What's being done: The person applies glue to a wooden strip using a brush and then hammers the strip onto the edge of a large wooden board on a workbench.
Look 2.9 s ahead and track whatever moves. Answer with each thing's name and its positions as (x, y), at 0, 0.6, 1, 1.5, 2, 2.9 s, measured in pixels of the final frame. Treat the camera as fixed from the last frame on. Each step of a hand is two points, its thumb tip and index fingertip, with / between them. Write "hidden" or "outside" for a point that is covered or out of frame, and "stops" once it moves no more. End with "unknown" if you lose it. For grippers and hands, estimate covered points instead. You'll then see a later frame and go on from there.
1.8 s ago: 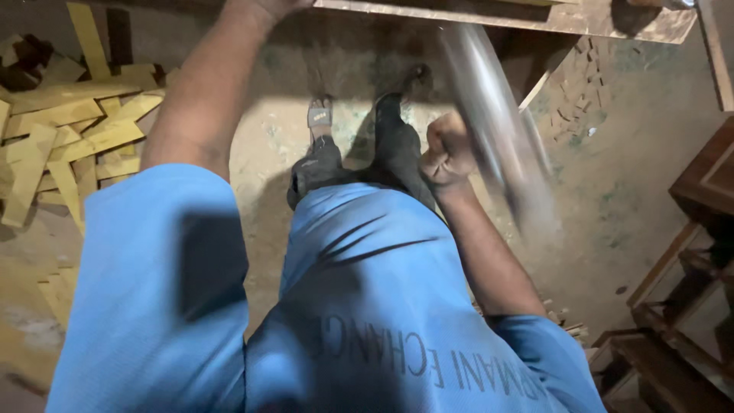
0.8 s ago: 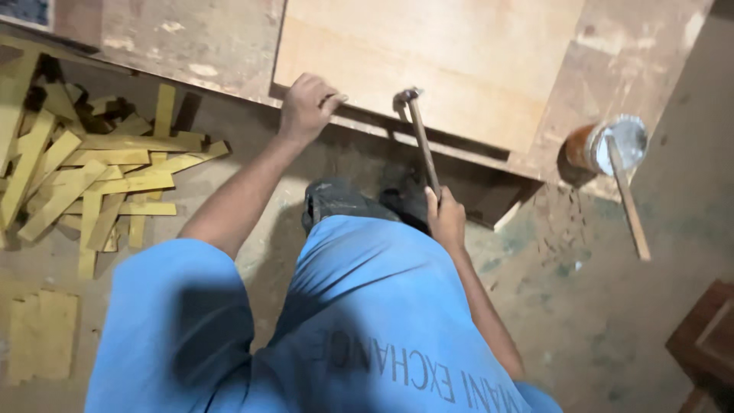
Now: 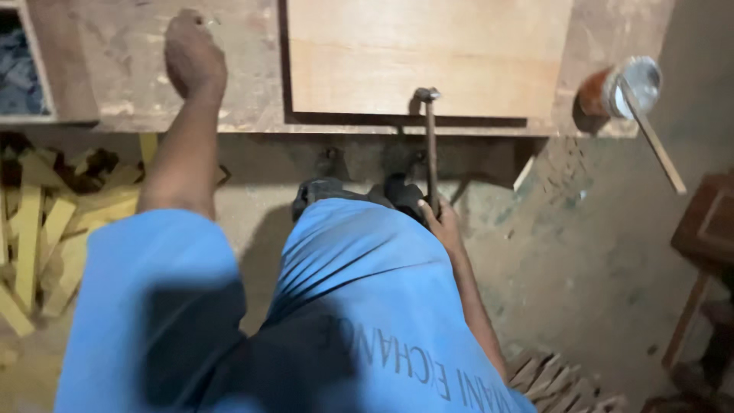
wooden-handled hammer: (431, 151) (462, 181) (469, 193) (466, 188) (457, 183) (450, 175)
left hand: (199, 35)/(194, 17) (418, 132)/(427, 125) (435, 114)/(444, 111) (432, 115)/(441, 109) (432, 115)/(439, 108) (428, 115)/(438, 102)
right hand: (421, 205)/(425, 203) (432, 227)/(428, 241) (439, 237)/(431, 250) (437, 236)/(432, 249) (441, 234)/(437, 241) (442, 227)/(442, 228)

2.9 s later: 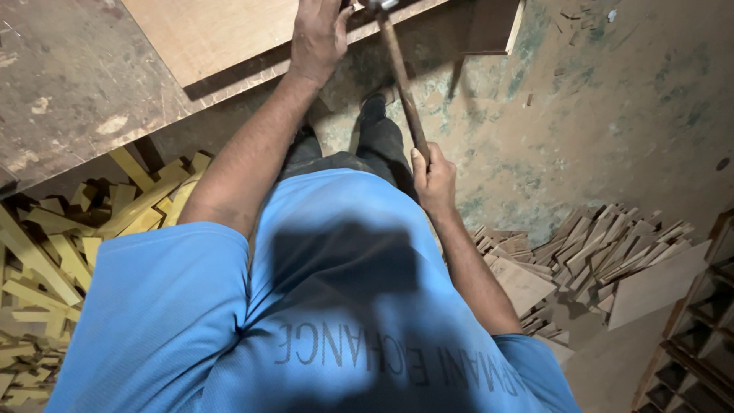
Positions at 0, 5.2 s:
wooden-handled hammer: (403, 80) (397, 26)
right hand: (415, 148)/(418, 149) (424, 82)/(428, 77)

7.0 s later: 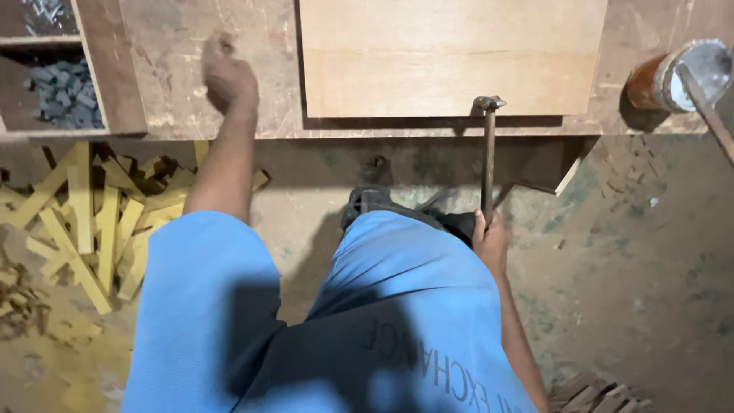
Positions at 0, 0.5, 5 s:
wooden-handled hammer: (489, 161) (482, 165) (532, 179)
left hand: (230, 58)/(224, 36) (229, 35)/(224, 18) (504, 114)/(496, 106)
right hand: (479, 212)/(482, 215) (475, 218)/(472, 229) (517, 196)/(502, 196)

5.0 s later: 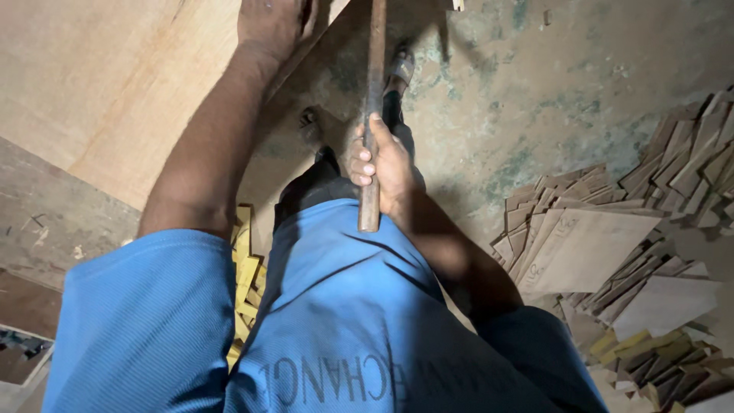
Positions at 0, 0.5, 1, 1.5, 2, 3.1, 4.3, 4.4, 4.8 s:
wooden-handled hammer: (375, 80) (405, 76) (373, 55) (402, 67) (483, 183) (426, 46) outside outside outside
right hand: (377, 115)/(361, 132) (397, 114)/(387, 128) (384, 125)/(387, 123) (385, 133)/(392, 125) (397, 127)/(401, 118) (424, 120)/(429, 126) (404, 14)/(403, 13) (401, 18)/(403, 21) (386, 48)/(397, 51)

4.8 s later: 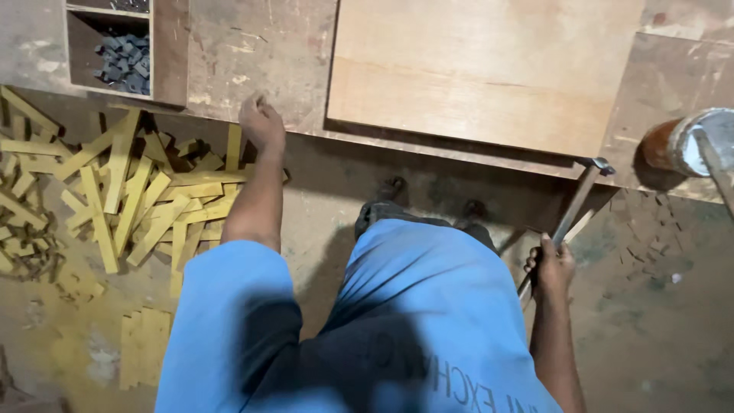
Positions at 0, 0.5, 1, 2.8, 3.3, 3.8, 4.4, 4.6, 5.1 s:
wooden-handled hammer: (571, 212) (541, 246) (537, 247) (553, 216) (557, 213) (572, 232) (542, 225) (575, 239) (546, 204)
left hand: (261, 106)/(259, 93) (233, 41)/(248, 48) (386, 58)/(390, 50) unknown
right hand: (543, 236)/(544, 243) (510, 275)/(510, 284) (510, 283)/(507, 286) (532, 258)/(533, 260) (533, 257)/(531, 260) (542, 271)/(537, 270) (521, 254)/(522, 259) (532, 266)/(533, 265) (520, 246)/(523, 250)

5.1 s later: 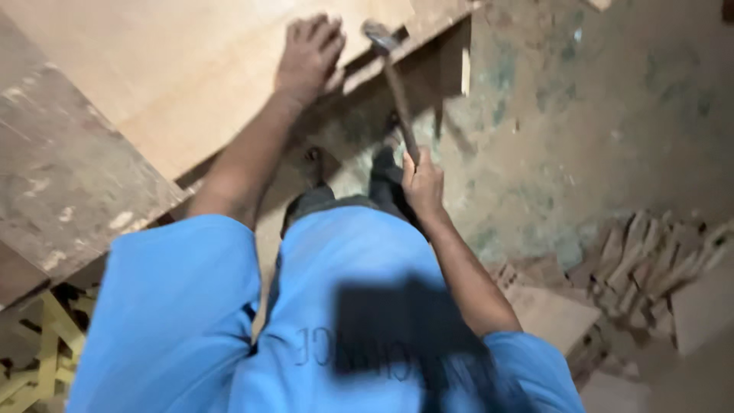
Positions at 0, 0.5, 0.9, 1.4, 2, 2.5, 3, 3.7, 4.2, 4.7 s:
wooden-handled hammer: (399, 101) (412, 94) (402, 100) (408, 111) (416, 102) (403, 110) (386, 103) (492, 202) (386, 105) (403, 84)
small metal nail: hidden hidden (41, 191) (165, 129) (335, 45) (336, 57) (339, 50) (344, 53) hidden hidden
left hand: (339, 75)/(339, 41) (173, 95)/(170, 93) (50, 190)/(35, 191) (148, 117)/(141, 104) (332, 46)/(330, 36) (335, 52)/(336, 42) (335, 52)/(331, 29) (318, 43)/(315, 10) (305, 40)/(296, 8) (310, 36)/(301, 7)
right hand: (405, 157)/(413, 156) (416, 151)/(421, 160) (404, 155)/(409, 172) (409, 159)/(411, 167) (424, 162)/(420, 173) (416, 167)/(420, 168) (410, 159)/(414, 157) (419, 169)/(423, 163) (410, 152)/(417, 152) (413, 153)/(418, 152)

